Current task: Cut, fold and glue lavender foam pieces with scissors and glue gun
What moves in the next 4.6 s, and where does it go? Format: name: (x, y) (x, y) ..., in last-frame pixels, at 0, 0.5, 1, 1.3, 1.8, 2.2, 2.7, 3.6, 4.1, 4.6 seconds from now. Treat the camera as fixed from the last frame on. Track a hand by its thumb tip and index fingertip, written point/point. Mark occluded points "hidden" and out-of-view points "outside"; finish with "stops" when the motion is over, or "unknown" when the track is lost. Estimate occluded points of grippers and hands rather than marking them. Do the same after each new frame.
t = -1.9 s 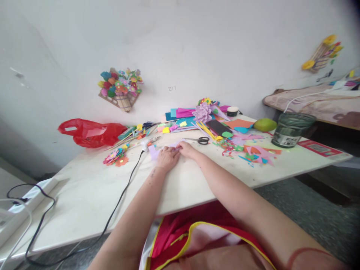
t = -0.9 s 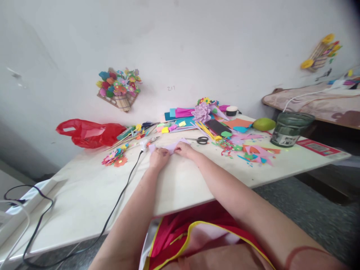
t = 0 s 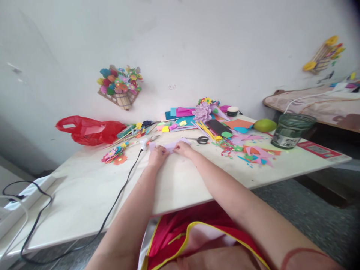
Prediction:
right hand: (173, 151)/(175, 151) (171, 151)/(175, 150) (170, 151)/(175, 150) (169, 152)/(175, 150) (170, 151)/(175, 149) (177, 147)/(178, 146) (178, 147)/(181, 144) (170, 152)/(172, 150) (175, 148)/(174, 149) (170, 152)/(168, 151)

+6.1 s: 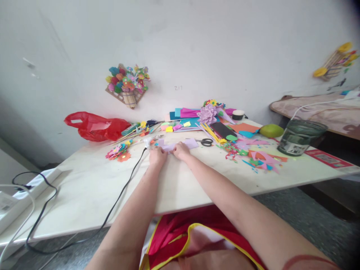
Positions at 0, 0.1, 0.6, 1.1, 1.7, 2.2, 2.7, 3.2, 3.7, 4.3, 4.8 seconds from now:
left hand: (166, 152)/(165, 154) (166, 152)/(164, 154) (166, 152)/(162, 154) (164, 152)/(160, 154) (164, 152)/(160, 154) (163, 152)/(159, 155) (162, 151)/(158, 155) (163, 152)/(158, 152) (165, 153)/(161, 146) (160, 154)/(157, 146) (157, 149)/(158, 140)

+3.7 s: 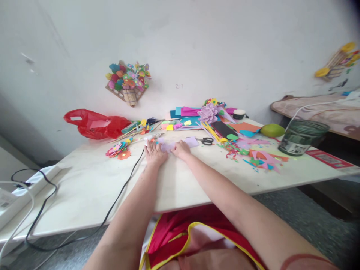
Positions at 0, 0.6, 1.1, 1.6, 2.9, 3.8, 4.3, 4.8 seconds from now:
left hand: (165, 151)/(161, 144) (160, 152)/(157, 144) (158, 147)/(158, 139) (168, 150)/(168, 145) (166, 149)/(165, 146) (162, 152)/(164, 146) (163, 151)/(164, 147) (166, 149)/(165, 146)
right hand: (170, 150)/(174, 150) (177, 148)/(175, 148) (175, 149)/(175, 148) (176, 148)/(175, 147) (179, 149)/(176, 145) stops

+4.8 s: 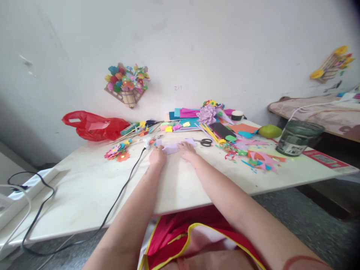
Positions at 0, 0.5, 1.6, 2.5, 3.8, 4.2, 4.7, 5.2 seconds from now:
left hand: (165, 151)/(164, 148) (171, 150)/(163, 147) (156, 146)/(155, 142) (167, 143)/(167, 148) (163, 141)/(163, 149) (172, 148)/(170, 148) (172, 153)/(171, 153) (171, 153)/(171, 153)

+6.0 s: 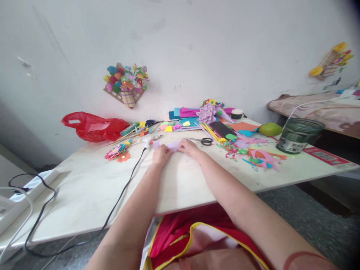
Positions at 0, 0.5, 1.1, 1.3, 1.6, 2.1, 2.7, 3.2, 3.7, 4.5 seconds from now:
right hand: (178, 150)/(180, 150) (176, 150)/(180, 151) (174, 151)/(180, 152) (174, 151)/(180, 152) (175, 151)/(180, 152) (181, 150)/(184, 151) (179, 152)/(182, 152) (183, 150)/(186, 150) (185, 149)/(189, 148) (191, 149)/(192, 149)

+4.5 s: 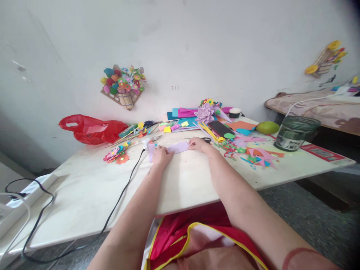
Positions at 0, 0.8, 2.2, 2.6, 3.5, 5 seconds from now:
left hand: (173, 152)/(168, 155) (174, 152)/(174, 147) (180, 156)/(182, 151) (179, 155)/(181, 151) (165, 154)/(165, 155) (166, 155)/(165, 155)
right hand: (189, 149)/(191, 149) (188, 149)/(191, 145) (183, 149)/(185, 142) (188, 146)/(187, 141) (190, 143)/(188, 140) (175, 153)/(175, 153)

